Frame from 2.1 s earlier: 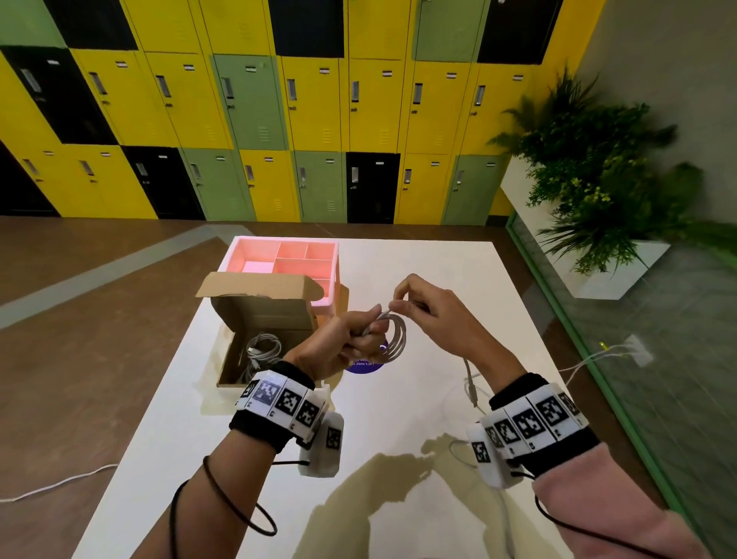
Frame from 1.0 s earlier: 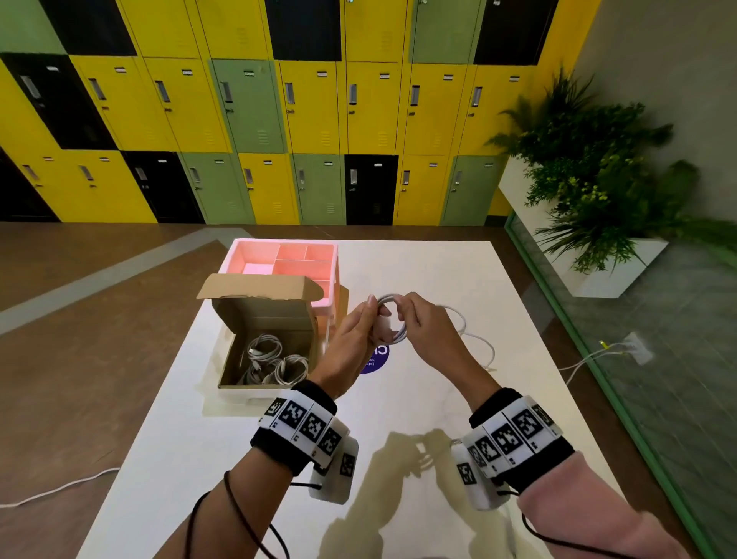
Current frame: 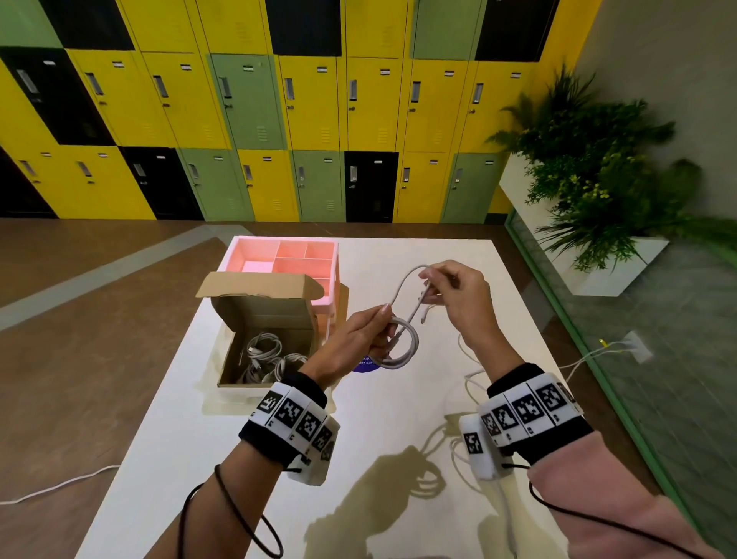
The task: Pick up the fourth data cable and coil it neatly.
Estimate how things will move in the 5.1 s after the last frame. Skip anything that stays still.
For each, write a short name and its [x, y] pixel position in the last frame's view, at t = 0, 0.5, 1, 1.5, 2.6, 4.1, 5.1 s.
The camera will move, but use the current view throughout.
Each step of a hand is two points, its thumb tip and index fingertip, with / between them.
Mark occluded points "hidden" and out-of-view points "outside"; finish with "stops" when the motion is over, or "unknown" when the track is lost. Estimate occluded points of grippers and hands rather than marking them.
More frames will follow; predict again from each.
white data cable: [397, 340] [396, 340] [387, 330] [381, 320] [380, 324] [379, 318] [387, 314]
left hand: [389, 306]/[391, 337] [386, 307]/[393, 337] [381, 305]/[390, 322] [371, 297]/[376, 308] [370, 303]/[374, 313] [371, 295]/[379, 311] [377, 292]/[384, 303]
right hand: [430, 270]/[423, 276] [413, 294]/[408, 285] [382, 316]/[380, 309] [394, 322]/[398, 295] [429, 275]/[409, 284] [425, 278]/[411, 279] [404, 299]/[399, 291]

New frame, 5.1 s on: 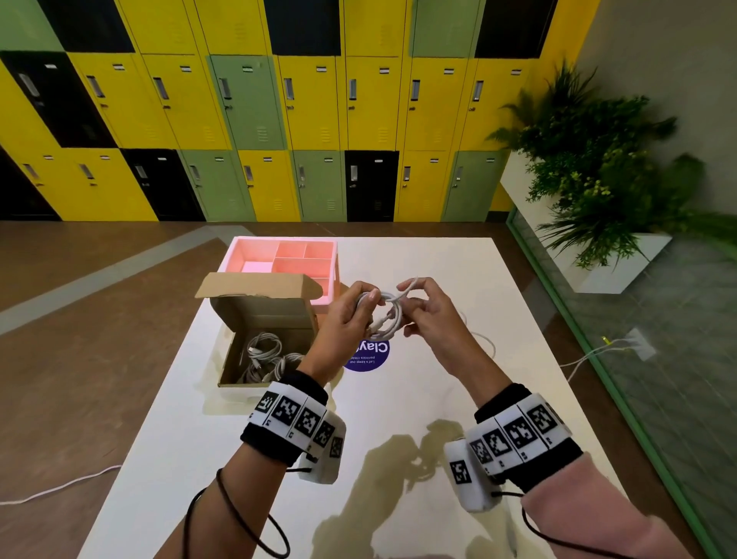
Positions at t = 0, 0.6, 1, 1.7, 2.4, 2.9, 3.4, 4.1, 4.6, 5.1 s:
white data cable: [385, 313] [380, 315] [380, 315] [370, 309] [348, 311] [366, 302] [369, 294] [380, 301] [382, 309] [379, 303]
left hand: [374, 291]/[381, 302] [369, 292]/[372, 299] [371, 295]/[375, 302] [374, 295]/[369, 296] [349, 289]/[347, 296] [349, 281]/[368, 293] [347, 288]/[370, 296] [357, 292]/[373, 297] [363, 296]/[374, 302] [358, 290]/[375, 292]
right hand: [402, 298]/[397, 290] [401, 273]/[379, 310] [405, 279]/[379, 332] [375, 328]/[371, 315] [367, 364]/[367, 358] [360, 337]/[366, 336] [374, 308]/[378, 312] [379, 314]/[391, 309] [375, 316]/[391, 311] [378, 316]/[404, 297]

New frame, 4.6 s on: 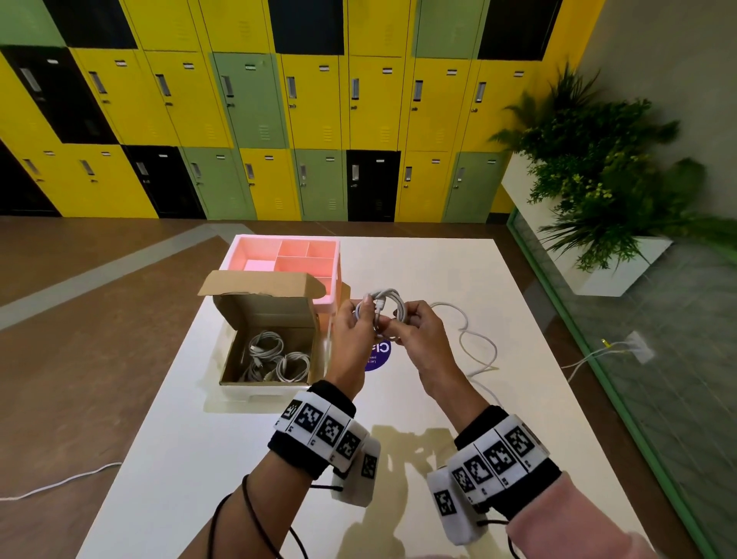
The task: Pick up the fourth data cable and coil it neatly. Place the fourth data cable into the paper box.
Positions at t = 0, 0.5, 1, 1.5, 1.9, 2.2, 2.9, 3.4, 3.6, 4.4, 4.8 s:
white data cable: [386, 309] [383, 303] [387, 297] [395, 298] [396, 295] [392, 295] [396, 320] [405, 326] [409, 332] [328, 335] [281, 334]
left hand: [367, 296]/[378, 301] [362, 290]/[379, 292] [373, 291]/[389, 301] [387, 305]/[392, 308] [385, 307]/[389, 305] [380, 309]/[388, 310] [393, 342]/[393, 334] [397, 343]/[398, 339] [394, 346]/[399, 346] [306, 339]/[305, 337] [257, 331]/[257, 332]
right hand: [379, 315]/[394, 311] [382, 316]/[408, 297] [396, 308]/[414, 294] [407, 300]/[420, 289] [391, 311]/[398, 301] [393, 313]/[405, 294] [408, 329]/[413, 319] [418, 336]/[419, 330] [422, 340]/[422, 336] [339, 338]/[344, 331] [293, 335]/[297, 330]

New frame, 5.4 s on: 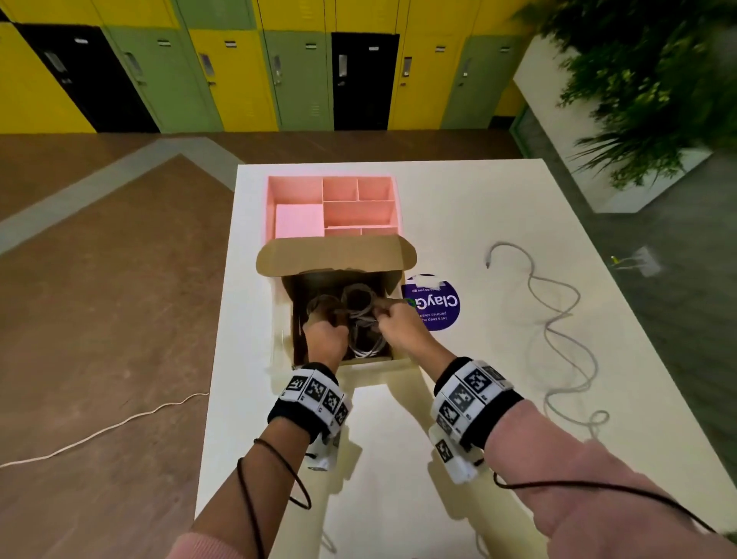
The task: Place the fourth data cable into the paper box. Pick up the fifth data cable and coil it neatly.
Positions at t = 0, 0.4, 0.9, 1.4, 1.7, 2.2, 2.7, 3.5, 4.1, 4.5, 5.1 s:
light grey data cable: [556, 331] [556, 331] [556, 331] [556, 331] [579, 350] [585, 329] [570, 320] [544, 250] [510, 308] [572, 298] [564, 297]
left hand: [335, 327]/[333, 309] [342, 318]/[341, 313] [501, 337]/[501, 341] [605, 428]/[594, 416] [605, 400]/[599, 398] [681, 373]/[624, 332] [627, 310]/[638, 325] [693, 256]/[694, 245] [611, 258]/[613, 247] [647, 280]/[685, 344] [661, 298]/[682, 333]
right hand: [376, 315]/[374, 315] [401, 322]/[388, 319] [574, 342]/[557, 338] [649, 419]/[618, 403] [623, 421]/[614, 411] [655, 338]/[658, 305] [628, 310]/[622, 310] [623, 287]/[597, 303] [624, 356]/[594, 354] [700, 295]/[682, 301] [681, 291]/[661, 315]

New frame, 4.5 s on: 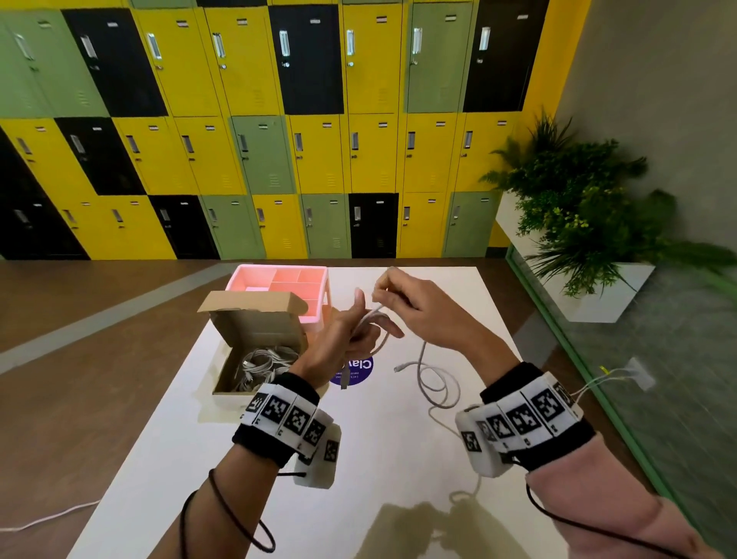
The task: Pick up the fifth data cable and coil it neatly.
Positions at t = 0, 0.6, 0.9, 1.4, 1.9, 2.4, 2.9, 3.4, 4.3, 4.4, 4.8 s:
light grey data cable: [397, 334] [396, 335] [398, 335] [393, 322] [367, 330] [382, 323] [391, 329] [392, 319] [379, 308] [377, 309] [363, 328]
left hand: [364, 290]/[399, 334] [374, 301]/[386, 322] [374, 300]/[391, 315] [372, 295]/[381, 305] [362, 280]/[379, 275] [384, 304]/[393, 299] [384, 306]/[410, 322] [385, 292]/[394, 313] [367, 281]/[396, 284] [368, 281]/[393, 285] [367, 296]/[377, 288]
right hand: [375, 292]/[380, 301] [385, 298]/[396, 321] [385, 297]/[391, 318] [404, 291]/[399, 305] [378, 346]/[380, 359] [389, 312]/[397, 315] [402, 295]/[402, 297] [397, 309]/[401, 323] [408, 308]/[401, 324] [401, 325]/[394, 339] [374, 353]/[376, 357]

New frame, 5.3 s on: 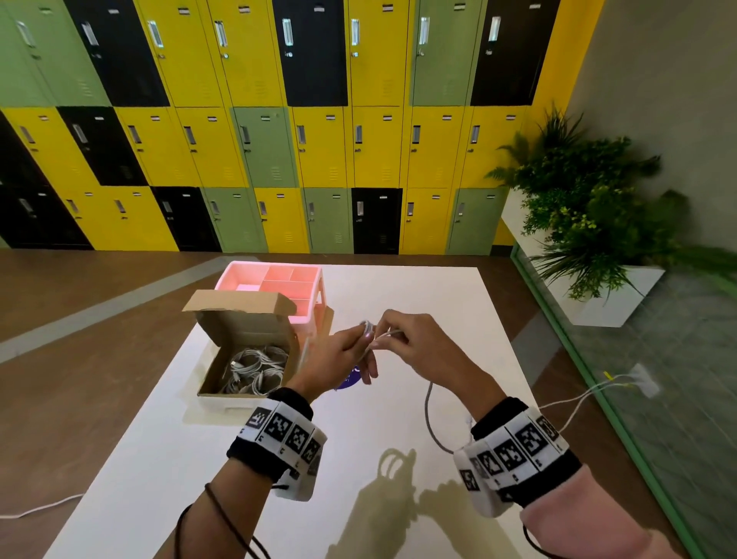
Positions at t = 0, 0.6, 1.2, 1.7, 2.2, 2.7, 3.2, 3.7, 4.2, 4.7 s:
light grey data cable: [368, 340] [373, 351] [372, 343] [377, 334] [369, 333] [358, 319] [346, 334] [356, 346] [368, 350] [369, 344]
left hand: [373, 333]/[376, 353] [369, 326]/[367, 345] [362, 316]/[367, 336] [359, 305]/[380, 335] [353, 303]/[351, 330] [331, 293]/[337, 316] [345, 297]/[363, 303] [360, 327]/[368, 344] [369, 320]/[369, 350] [361, 314]/[364, 342]
right hand: [374, 339]/[380, 341] [381, 325]/[377, 336] [385, 331]/[381, 342] [392, 322]/[389, 336] [376, 319]/[377, 340] [393, 324]/[391, 347] [355, 379]/[363, 382] [369, 342]/[379, 346] [388, 322]/[384, 330] [374, 340]/[369, 341]

